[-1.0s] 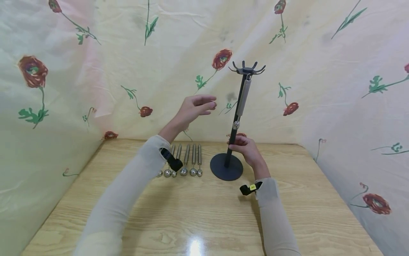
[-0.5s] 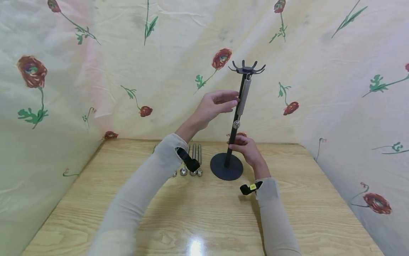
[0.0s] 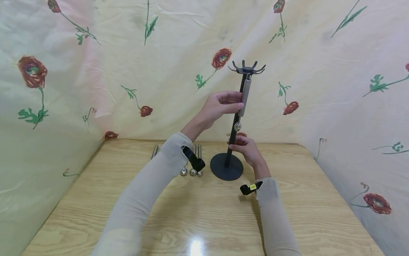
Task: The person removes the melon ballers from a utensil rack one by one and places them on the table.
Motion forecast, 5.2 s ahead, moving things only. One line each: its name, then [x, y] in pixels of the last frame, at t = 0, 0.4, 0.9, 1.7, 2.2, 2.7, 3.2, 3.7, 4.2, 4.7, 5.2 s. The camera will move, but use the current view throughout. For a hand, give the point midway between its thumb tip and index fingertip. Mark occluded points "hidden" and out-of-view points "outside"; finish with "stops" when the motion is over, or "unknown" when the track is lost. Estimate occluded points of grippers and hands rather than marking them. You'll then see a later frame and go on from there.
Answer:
steel melon baller: [243, 102] [244, 102] [244, 102] [246, 100] [247, 102] [227, 114] [205, 123] [181, 132] [160, 142] [148, 149] [145, 155]
left hand: [249, 100] [250, 100] [250, 100] [251, 98] [252, 101] [234, 111] [211, 122] [188, 131] [166, 138] [155, 144] [153, 149]

